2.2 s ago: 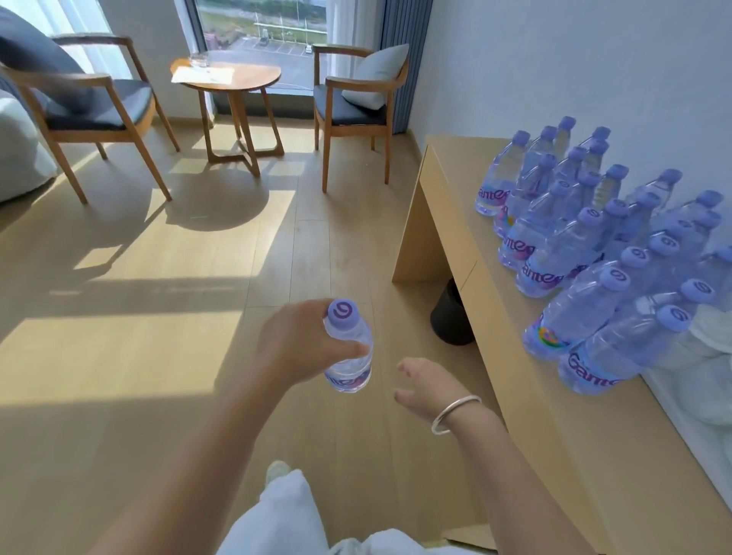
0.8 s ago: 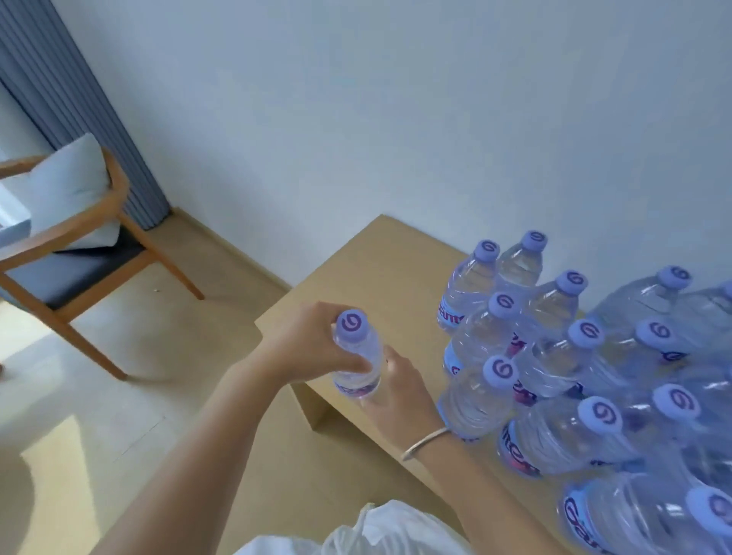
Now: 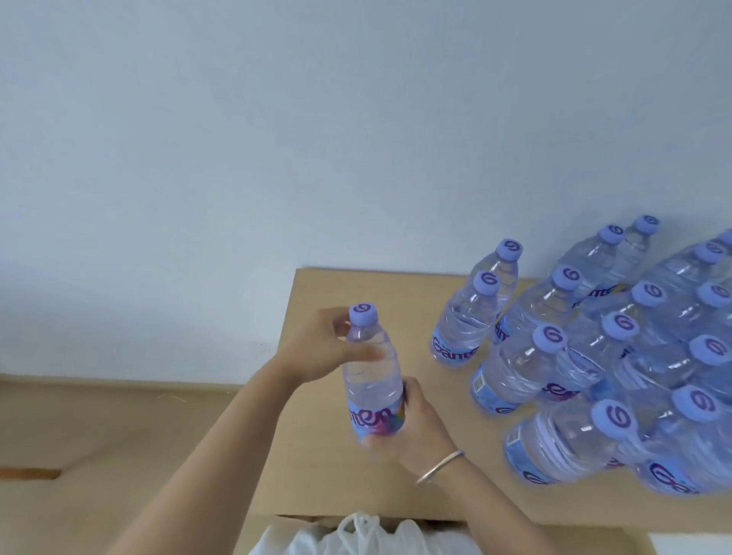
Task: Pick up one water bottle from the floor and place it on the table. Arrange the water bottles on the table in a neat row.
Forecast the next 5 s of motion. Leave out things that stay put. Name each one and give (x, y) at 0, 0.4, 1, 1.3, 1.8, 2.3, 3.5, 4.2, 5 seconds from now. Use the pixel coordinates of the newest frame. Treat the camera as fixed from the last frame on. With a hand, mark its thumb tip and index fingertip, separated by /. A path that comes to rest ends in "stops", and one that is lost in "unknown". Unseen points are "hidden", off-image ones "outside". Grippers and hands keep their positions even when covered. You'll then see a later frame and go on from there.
clear water bottle with purple cap: (372, 378) (324, 325) (289, 248) (281, 233) (292, 224) (295, 223) stops
clear water bottle with purple cap: (464, 322) (464, 322) (464, 322) (464, 322) (464, 322) (464, 322) (468, 319) (346, 278) (246, 284)
left hand: (384, 355)/(378, 338) (333, 289)/(354, 276) (316, 238)/(320, 217) (306, 235)/(304, 213) (309, 238)/(305, 205) (305, 246)/(300, 205) (479, 328)/(475, 289) (344, 230)/(369, 223) (254, 265)/(259, 243)
right hand: (361, 442)/(382, 394) (339, 395)/(332, 363) (289, 318)/(299, 293) (285, 297)/(297, 285) (295, 286)/(309, 262) (291, 278)/(315, 256) (447, 358)/(461, 342) (329, 375)/(332, 335) (243, 362)/(280, 325)

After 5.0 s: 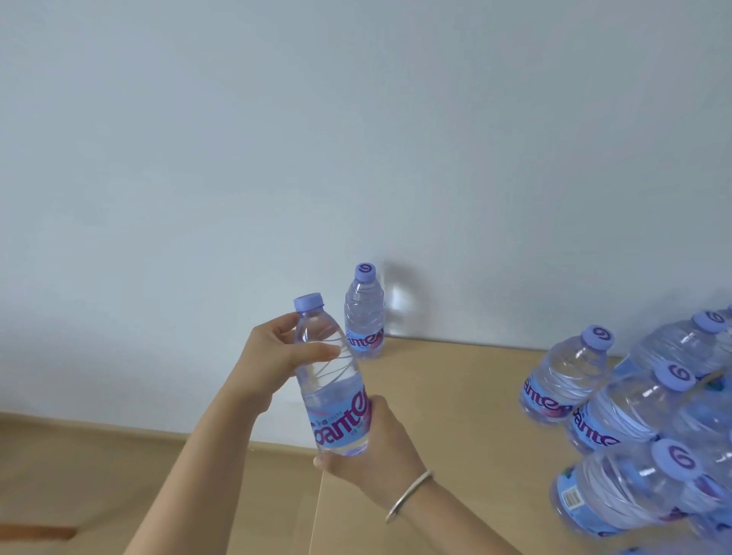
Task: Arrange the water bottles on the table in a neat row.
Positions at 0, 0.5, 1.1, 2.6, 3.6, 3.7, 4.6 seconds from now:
clear water bottle with purple cap: (329, 378) (362, 354) (362, 342) (365, 336) stops
clear water bottle with purple cap: (564, 377) (564, 377) (564, 377) (480, 381) (394, 408) (380, 405) (359, 395)
left hand: (336, 354)/(336, 327) (379, 353)/(381, 318) (366, 351)/(368, 307) (456, 465)/(424, 384) (421, 501)/(389, 447) (406, 490)/(377, 435) (377, 443)/(361, 415)
right hand: (313, 458)/(348, 411) (335, 408)/(363, 385) (344, 391)/(368, 366) (462, 347)/(493, 336) (378, 396)/(380, 377) (363, 398)/(373, 392) (341, 411)/(346, 373)

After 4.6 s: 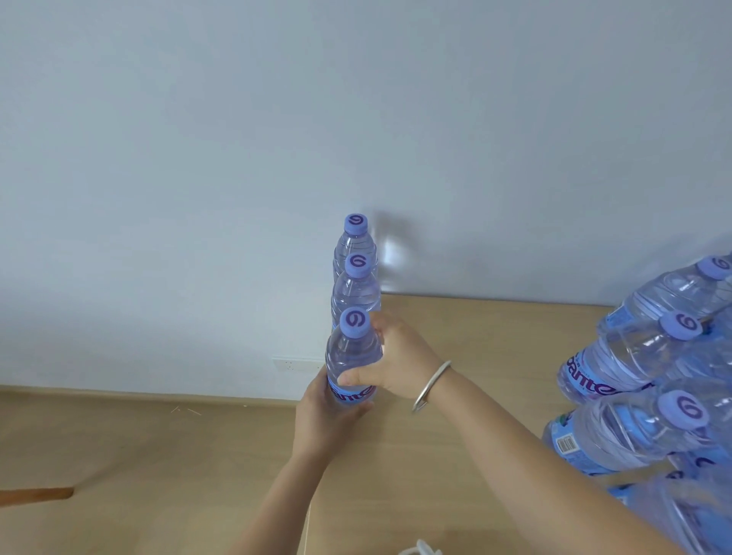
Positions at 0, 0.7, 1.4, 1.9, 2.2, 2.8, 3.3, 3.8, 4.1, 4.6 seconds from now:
clear water bottle with purple cap: (620, 433) (620, 433) (620, 433) (620, 433) (607, 432) (525, 413) (475, 380) (418, 423) (373, 443) (349, 427)
left hand: (373, 402)/(356, 376) (365, 405)/(351, 350) (335, 297)/(339, 276) (340, 334)/(347, 325) (524, 474)/(533, 475) (495, 505)/(490, 445) (493, 522)/(479, 458) outside/(433, 499) (386, 540)/(367, 466) (355, 487)/(347, 442)
right hand: (336, 375)/(339, 334) (354, 357)/(366, 321) (367, 365)/(359, 299) (433, 367)/(427, 329) (630, 410)/(651, 394) (577, 378)/(598, 353) (466, 351)/(468, 312) (417, 431)/(403, 352) (364, 480)/(365, 399) (343, 456)/(343, 396)

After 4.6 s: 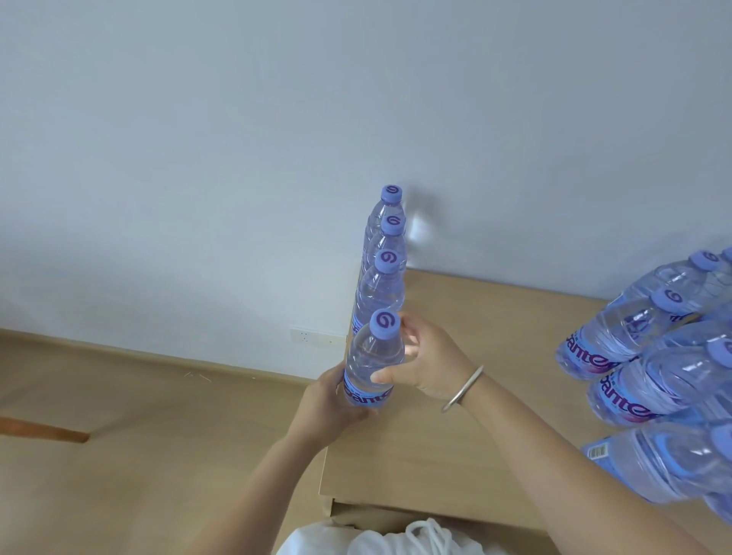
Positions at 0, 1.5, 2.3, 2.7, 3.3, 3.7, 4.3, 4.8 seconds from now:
clear water bottle with purple cap: (374, 359) (377, 341) stops
clear water bottle with purple cap: (661, 460) (661, 460) (665, 395) (624, 380) (460, 408) (371, 417) (367, 400) (363, 401)
left hand: (373, 412)/(371, 371) (568, 499)/(527, 414) (648, 504)/(618, 442) (644, 486)/(597, 428) (468, 502)/(435, 427) (378, 473)/(363, 422) (380, 442)/(355, 400) (373, 447)/(336, 413)
right hand: (371, 375)/(374, 328) (678, 402)/(721, 366) (713, 358)/(652, 339) (618, 329)/(582, 325) (468, 432)/(454, 372) (365, 446)/(370, 387) (361, 423)/(381, 358) (364, 426)/(383, 359)

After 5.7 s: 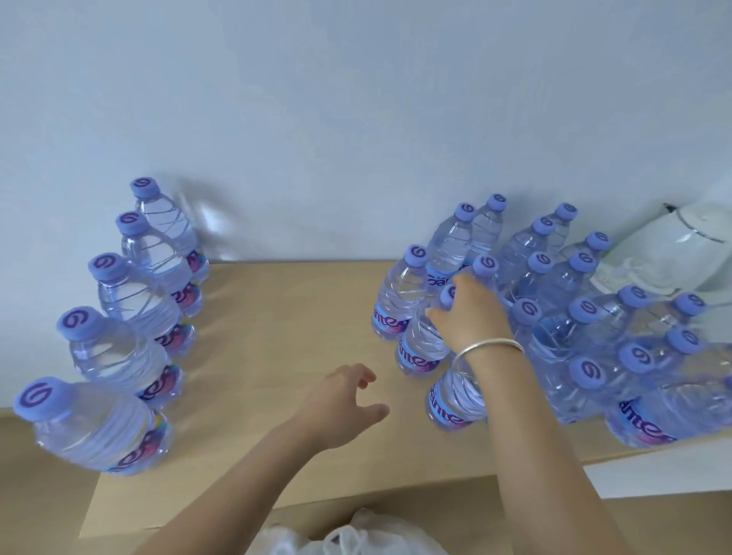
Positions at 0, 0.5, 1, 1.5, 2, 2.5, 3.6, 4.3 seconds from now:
clear water bottle with purple cap: (428, 335) (381, 325) (289, 300) (260, 289) (253, 265) (218, 240) (203, 213) (203, 213)
left hand: (386, 399)/(374, 368) (374, 416)/(358, 341) (311, 396)/(289, 362) (281, 370)/(264, 347) (254, 323)/(249, 321) (240, 306)/(224, 289) (284, 312)/(269, 299) (326, 355)/(325, 336)
right hand: (437, 301)/(450, 291) (386, 282)/(390, 255) (256, 263)/(284, 226) (216, 252)/(250, 245) (217, 248)/(244, 232) (199, 236)/(221, 218) (279, 208)/(292, 194) (377, 270)/(395, 268)

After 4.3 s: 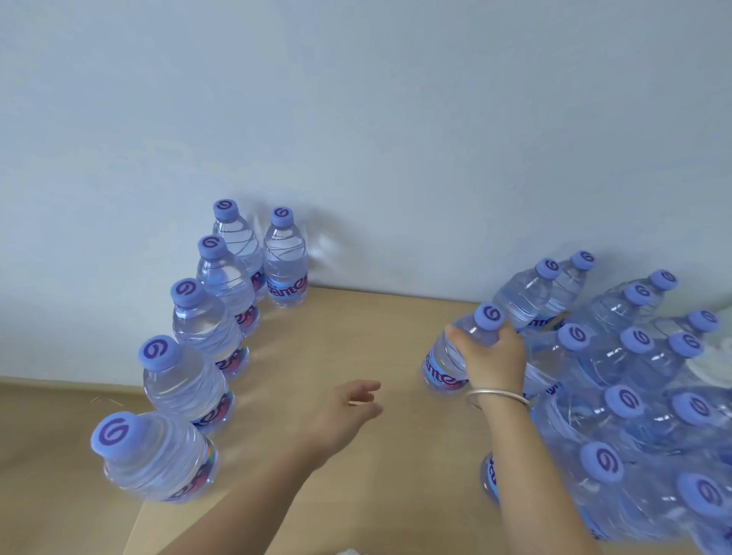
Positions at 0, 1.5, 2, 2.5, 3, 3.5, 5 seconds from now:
clear water bottle with purple cap: (457, 351) (283, 318) (267, 302) (268, 289) stops
clear water bottle with purple cap: (536, 470) (536, 470) (536, 470) (536, 470) (536, 470) (536, 470) (395, 371)
left hand: (380, 404)/(380, 381) (308, 403)/(271, 356) (301, 376)/(275, 339) (302, 357)/(278, 331) (300, 346)/(277, 323) (372, 403)/(352, 369) (401, 464)/(386, 444)
right hand: (448, 323)/(467, 323) (256, 327)/(286, 288) (255, 309)/(270, 279) (245, 296)/(279, 273) (243, 296)/(290, 267) (472, 310)/(491, 300) (374, 342)/(393, 312)

